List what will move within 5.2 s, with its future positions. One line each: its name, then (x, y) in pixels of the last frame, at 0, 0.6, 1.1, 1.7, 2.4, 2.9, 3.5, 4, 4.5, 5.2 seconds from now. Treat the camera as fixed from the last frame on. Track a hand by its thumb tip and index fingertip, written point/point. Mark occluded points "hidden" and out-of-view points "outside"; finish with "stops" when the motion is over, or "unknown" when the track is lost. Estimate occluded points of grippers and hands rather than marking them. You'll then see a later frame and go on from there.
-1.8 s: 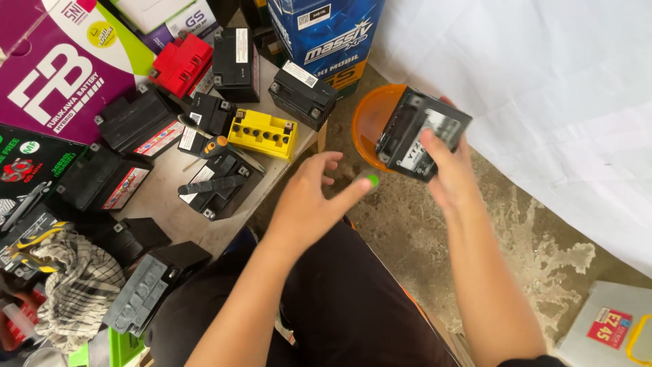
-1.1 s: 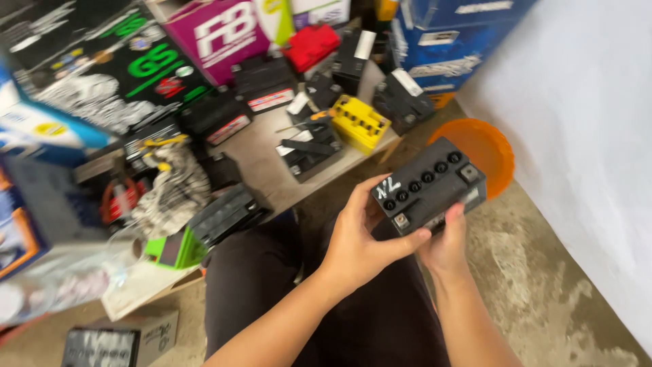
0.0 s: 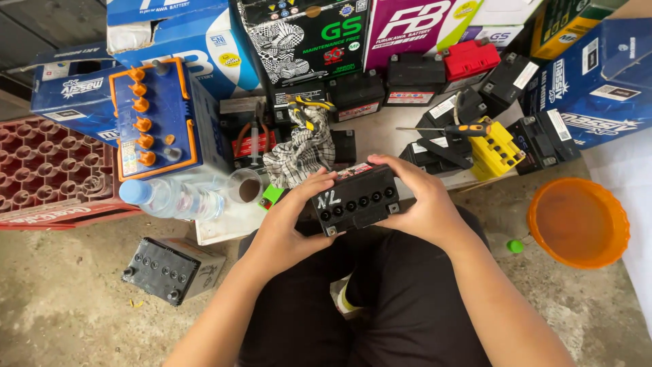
black battery marked 7N: (356, 199) (375, 206) (586, 244) (614, 230) (609, 241) (566, 226) (383, 185) (359, 181) stops
left hand: (339, 232)/(331, 181) (362, 254)/(344, 184) (545, 269)/(539, 209) (556, 261)/(561, 225) (550, 258)/(562, 240) (499, 280)/(481, 232) (384, 231)/(343, 171) (357, 216)/(325, 161) (353, 213)/(320, 160) (355, 210)/(321, 151)
right hand: (363, 223)/(374, 158) (375, 245)/(397, 172) (610, 264)/(595, 234) (594, 218)/(644, 220) (593, 225)/(636, 230) (551, 230)/(611, 199) (392, 214)/(418, 149) (369, 211)/(373, 153) (366, 210)/(376, 141) (446, 157)/(438, 143)

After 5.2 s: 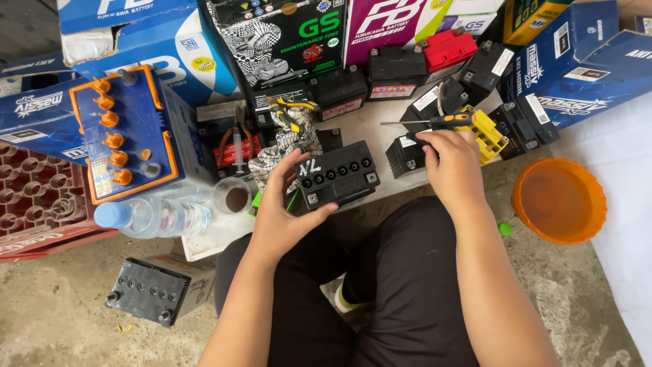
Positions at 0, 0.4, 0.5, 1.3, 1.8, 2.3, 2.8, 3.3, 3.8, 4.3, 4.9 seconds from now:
black battery marked 7N: (337, 176) (331, 178) (328, 179) (320, 183) (323, 181) (329, 177) (333, 174) (333, 175) (331, 176) (327, 177) (323, 177)
black battery cap strip: (432, 144) (332, 169) (324, 172) (313, 178) (319, 175) (326, 169) (333, 168) (333, 168) (332, 169) (329, 170) (324, 172)
left hand: (337, 210)/(298, 152) (289, 187)/(284, 157) (287, 187)/(284, 159) (301, 183)/(294, 158) (303, 180)/(297, 153) (302, 179)/(297, 151) (302, 179)/(299, 149) (300, 175)/(300, 150) (307, 178)/(300, 151) (320, 173)/(302, 147) (317, 171)/(300, 146)
right hand: (425, 149)/(416, 136) (346, 172)/(331, 170) (340, 173)/(323, 174) (329, 178)/(313, 180) (330, 178)/(313, 179) (347, 152)/(334, 139) (349, 157)/(356, 128) (352, 158)/(351, 130) (354, 152)/(349, 131) (348, 155)/(346, 135) (331, 163)/(333, 138)

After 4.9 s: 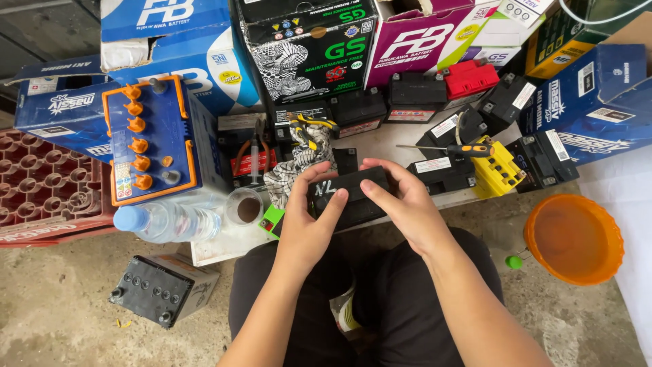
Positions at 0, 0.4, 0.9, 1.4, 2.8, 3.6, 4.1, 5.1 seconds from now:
black battery cap strip: (352, 194) (352, 192) (351, 191) (350, 192) (341, 200) stops
left hand: (346, 193)/(330, 166) (345, 192)/(328, 166) (327, 195)/(318, 163) (330, 196)/(324, 167) (329, 200)/(326, 176) (335, 199)/(324, 170) (324, 201)/(325, 168) (328, 198)/(320, 164)
right hand: (360, 186)/(362, 160) (356, 185)/(361, 162) (371, 178)/(366, 158) (371, 178)/(365, 159) (358, 198)/(361, 173) (337, 202)/(351, 175) (347, 196)/(356, 171) (357, 194)/(352, 167)

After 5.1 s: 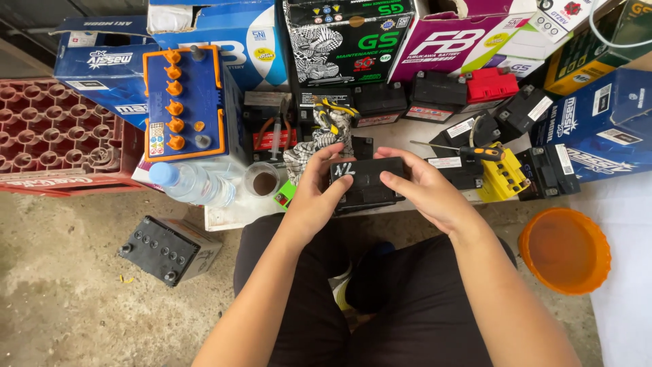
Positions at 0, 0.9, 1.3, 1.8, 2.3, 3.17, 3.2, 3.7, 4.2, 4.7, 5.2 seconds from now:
black battery marked 7N: (368, 183) (400, 130) (402, 119) (403, 122) (396, 137) (393, 137) (393, 137) (396, 130) stops
black battery cap strip: (367, 179) (402, 125) (400, 115) (401, 119) (394, 133) (391, 134) (392, 134) (397, 126) stops
screwdriver with black and orange handle: (459, 149) (459, 149) (459, 149) (459, 149) (459, 149) (459, 149) (459, 149) (468, 139) (488, 142) (452, 159) (447, 157)
left hand: (350, 179)/(344, 145) (310, 167)/(311, 153) (320, 167)/(317, 155) (323, 167)/(318, 155) (332, 168)/(327, 156) (331, 168)/(328, 159) (331, 168)/(328, 159) (335, 171)/(329, 160) (337, 169)/(332, 162) stops
right hand: (379, 179)/(375, 152) (388, 162)/(406, 106) (395, 148)/(402, 99) (400, 153)/(402, 102) (397, 165)/(395, 121) (399, 160)/(392, 119) (400, 159)/(391, 118) (469, 147)/(482, 114) (484, 162)/(494, 147) (454, 182)/(465, 172) (442, 180)/(460, 163)

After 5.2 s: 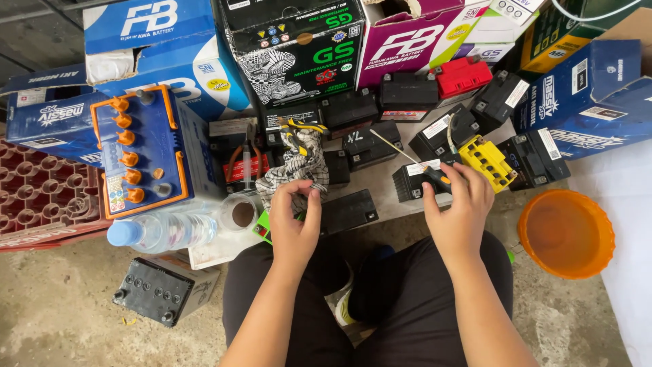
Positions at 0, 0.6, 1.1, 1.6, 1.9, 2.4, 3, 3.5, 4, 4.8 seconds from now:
screwdriver with black and orange handle: (419, 165) hidden hidden (408, 152) (408, 152) (408, 152) (420, 158) (419, 155) (448, 258) (424, 281)
black battery with red and white label: (349, 109) (353, 108) (358, 111) (358, 94) (356, 86) (335, 196) (338, 193) (340, 193) (337, 188) (339, 198)
left hand: (315, 191)/(310, 183) (319, 189)/(311, 177) (316, 185)/(310, 176) (317, 184)/(311, 176) (322, 192)/(299, 172) (343, 223)/(296, 171) (341, 225)/(293, 169) (334, 213)/(326, 178) (331, 212)/(321, 176) (336, 223)/(315, 175)
right hand: (424, 183)/(440, 165) (349, 129)/(343, 96) (356, 130)/(345, 101) (359, 120)/(347, 77) (365, 114)/(345, 58) (351, 226)/(329, 182) (429, 168)/(447, 135) (432, 172)/(437, 149) (451, 294)/(448, 267) (437, 305)/(433, 276)

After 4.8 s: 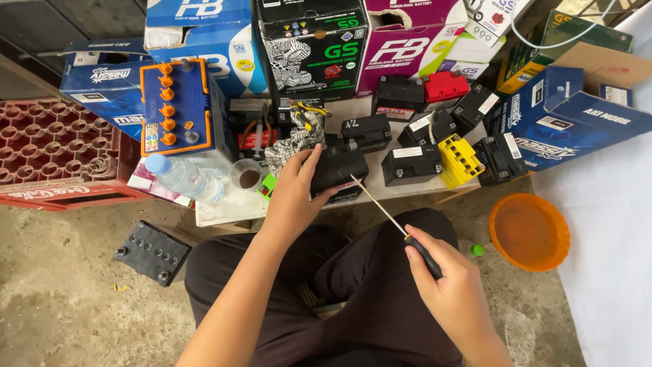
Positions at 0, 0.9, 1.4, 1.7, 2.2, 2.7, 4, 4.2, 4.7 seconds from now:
screwdriver with black and orange handle: (400, 230) (397, 221) (385, 229) (384, 230) (377, 235) (385, 229) (386, 227) (391, 227) (384, 228)
left hand: (332, 193)/(320, 146) (345, 194)/(326, 145) (341, 190)/(335, 142) stops
right hand: (409, 255)/(408, 231) (408, 248)/(404, 226) (387, 256)/(391, 234) (384, 258)/(390, 236) (374, 256)/(377, 236) (387, 252)/(389, 227) (390, 254)/(391, 231) (394, 253)/(395, 230) (384, 252)/(384, 232)

